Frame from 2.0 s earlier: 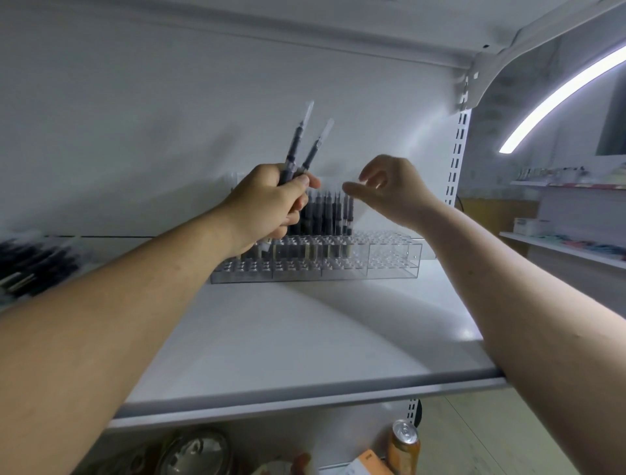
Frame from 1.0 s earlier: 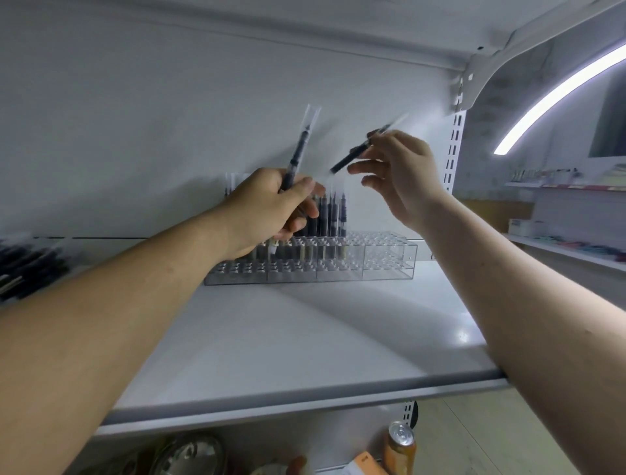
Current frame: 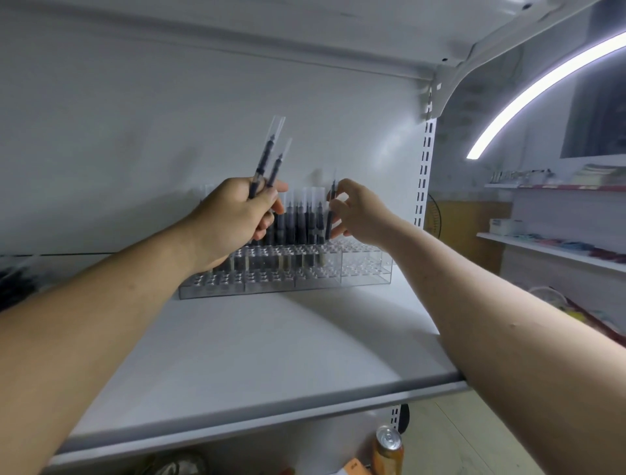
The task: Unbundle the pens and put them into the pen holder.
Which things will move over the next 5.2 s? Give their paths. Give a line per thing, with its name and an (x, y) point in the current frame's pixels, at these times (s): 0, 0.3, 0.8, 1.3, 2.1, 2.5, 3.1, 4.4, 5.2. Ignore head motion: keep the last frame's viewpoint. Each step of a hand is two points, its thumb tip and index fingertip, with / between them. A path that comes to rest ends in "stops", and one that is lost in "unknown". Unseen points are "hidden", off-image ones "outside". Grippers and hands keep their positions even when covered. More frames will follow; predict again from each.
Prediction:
black pen with clear cap: (331, 208) (328, 225) (329, 226) hidden hidden hidden hidden hidden hidden
black pen with clear cap: (274, 174) (279, 173) (281, 182) (297, 180) (338, 199) (333, 213) (330, 224) hidden hidden
black pen with clear cap: (261, 168) (264, 168) (260, 166) (266, 171) (272, 166) (282, 179) (287, 184) (341, 199) (334, 223)
left hand: (268, 193)/(283, 191) (276, 187)/(295, 187) (276, 201)/(292, 202) (286, 196)/(306, 206) (269, 183)/(282, 195) (267, 189)/(282, 202) (278, 191)/(282, 209) (299, 212)/(286, 164) (296, 215)/(277, 166)
right hand: (334, 200)/(330, 205) (330, 216)/(329, 224) (336, 182)/(332, 184) (304, 188)/(300, 193) (341, 191)/(340, 191) (335, 210)/(334, 207) (330, 212)/(337, 208) (347, 189)/(348, 194) (340, 220)/(345, 227)

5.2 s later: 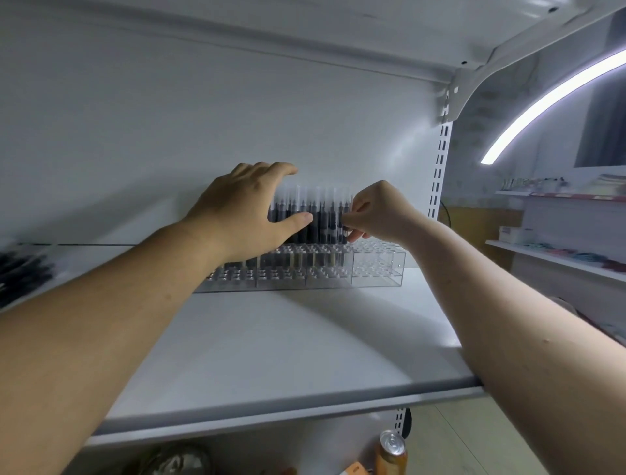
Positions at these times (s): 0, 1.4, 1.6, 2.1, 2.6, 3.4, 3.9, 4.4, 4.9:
bunch of black pens: hidden hidden hidden (9, 279) (22, 235) (300, 143) (313, 188) (307, 185) (305, 172)
black pen with clear cap: hidden hidden hidden hidden hidden (314, 147) (324, 193) (368, 167) (366, 197)
left hand: (311, 213)/(293, 164) outside (3, 268)/outside outside (21, 245)/outside (300, 163)/(298, 177) (314, 206)/(320, 214) (310, 201)/(320, 209) (306, 194)/(319, 201)
right hand: (352, 221)/(357, 228) outside/(1, 212) (44, 229)/(45, 229) (78, 225)/(79, 235) (92, 190)/(89, 202) (362, 112)/(355, 127) (335, 167)/(336, 184) (382, 149)/(378, 158) (373, 179)/(371, 185)

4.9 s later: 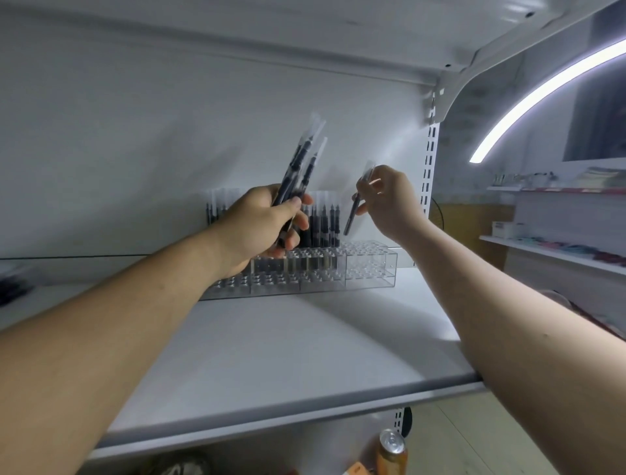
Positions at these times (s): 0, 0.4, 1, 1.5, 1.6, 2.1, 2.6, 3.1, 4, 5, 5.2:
bunch of black pens: (295, 178) (296, 182) (300, 190) (293, 183) (292, 184) (293, 182) (287, 175) (291, 181) (303, 194) (299, 191) (298, 190)
black pen with clear cap: (356, 201) (344, 220) (342, 228) hidden hidden hidden hidden hidden hidden hidden hidden
black pen with clear cap: hidden hidden (312, 192) (318, 196) (317, 195) (361, 174) (353, 206) (347, 224) hidden hidden hidden
black pen with clear cap: hidden hidden hidden hidden hidden hidden hidden hidden (321, 197) (352, 212) (349, 224)
left hand: (297, 200)/(310, 206) (296, 202)/(310, 208) (300, 208)/(312, 218) (302, 206)/(310, 215) (303, 207)/(312, 214) (296, 204)/(310, 215) (294, 194)/(309, 200) (293, 199)/(309, 205) (307, 209)/(319, 221) (299, 204)/(313, 213) (299, 204)/(312, 214)
right hand: (364, 182)/(362, 188) (347, 201)/(345, 205) (362, 187)/(354, 184) (335, 193)/(331, 196) (331, 192)/(327, 197) (369, 163)/(363, 170) (358, 192)/(359, 204) (347, 213)/(350, 222) (333, 184)/(327, 190) (353, 189)/(354, 199) (347, 207)/(349, 216)

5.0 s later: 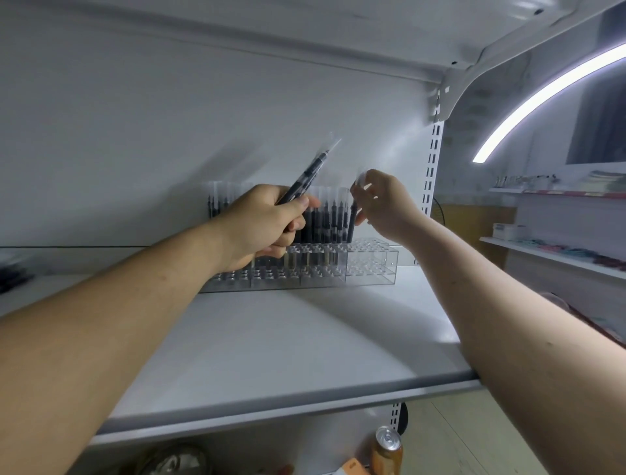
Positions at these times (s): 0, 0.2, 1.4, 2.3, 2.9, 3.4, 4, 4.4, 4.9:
black pen with clear cap: hidden hidden (334, 178) (363, 199) (356, 222) (354, 226) hidden hidden hidden
black pen with clear cap: hidden hidden hidden (311, 178) (314, 184) (320, 188) (325, 182) (367, 176) (366, 198)
left hand: (301, 199)/(315, 208) (301, 199)/(314, 209) (310, 202)/(322, 216) (300, 196)/(310, 206) (302, 198)/(312, 209) (301, 196)/(316, 208) (306, 196)/(321, 206) (298, 197)/(311, 208) (292, 175)/(304, 194)
right hand: (356, 185)/(356, 195) (349, 203)/(351, 212) (343, 165)/(342, 177) (369, 183)/(367, 183) (357, 213)/(356, 227) (368, 183)/(362, 182) (338, 173)/(334, 179) (378, 153)/(372, 160) (369, 176)/(367, 179)

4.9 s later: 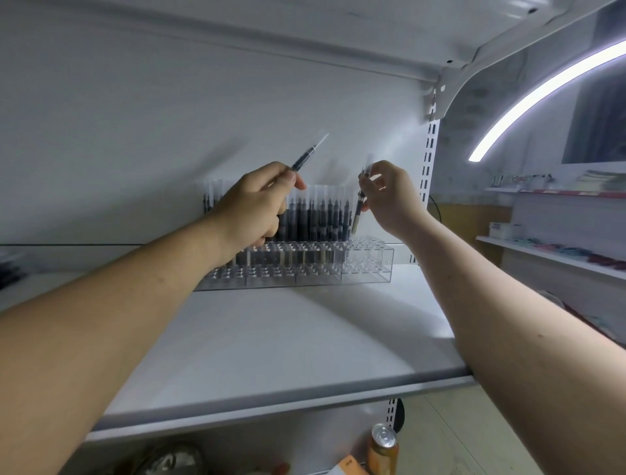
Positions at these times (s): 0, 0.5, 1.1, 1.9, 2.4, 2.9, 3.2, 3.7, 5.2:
black pen with clear cap: (362, 197) (353, 216) (351, 225) hidden hidden hidden hidden hidden hidden
black pen with clear cap: (299, 164) (301, 182) (304, 184) (352, 180) (363, 195) (358, 213) (357, 225) (355, 223) hidden
left hand: (287, 174)/(300, 192) (290, 191)/(298, 199) (289, 193)/(298, 203) (316, 217)/(316, 206) (328, 219)/(319, 171) (324, 216)/(314, 172) (323, 215)/(314, 173) (308, 202)/(297, 163) outside
right hand: (365, 175)/(363, 178) (353, 198)/(351, 200) (364, 182)/(358, 174) (360, 164)/(355, 169) (367, 179)/(364, 186) (354, 207)/(357, 210) (358, 221)/(363, 232) (328, 181)/(332, 170) (29, 222)/(27, 230)

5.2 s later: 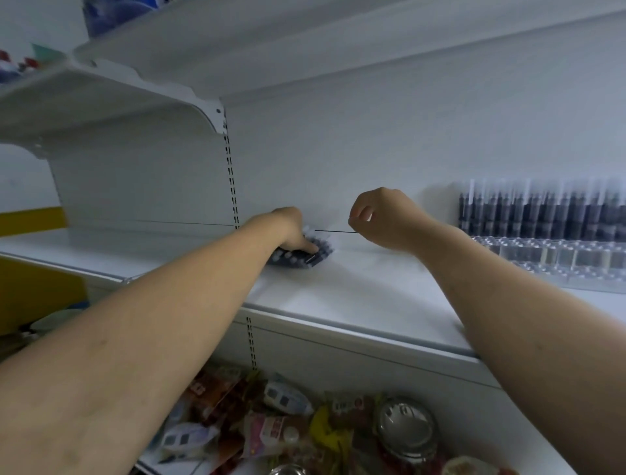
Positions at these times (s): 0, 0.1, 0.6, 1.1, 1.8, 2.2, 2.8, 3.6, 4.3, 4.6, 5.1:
bunch of black pens: hidden hidden (313, 243) (316, 204) (557, 152) (616, 182) (609, 182) (592, 179) (601, 181) (605, 179) (604, 175)
black pen with clear cap: hidden hidden hidden hidden hidden hidden hidden (608, 177) (621, 182) (625, 181) outside
left hand: (316, 249)/(293, 246) (315, 246)/(292, 244) (316, 244)/(297, 246) (318, 209)/(312, 228) (585, 147)/(585, 173) outside outside (604, 192)/(623, 194) (612, 196)/outside (614, 195)/outside outside
right hand: (354, 218)/(353, 223) (356, 218)/(353, 224) (357, 222)/(352, 230) (364, 211)/(357, 221) outside/(624, 116) outside outside outside outside outside outside

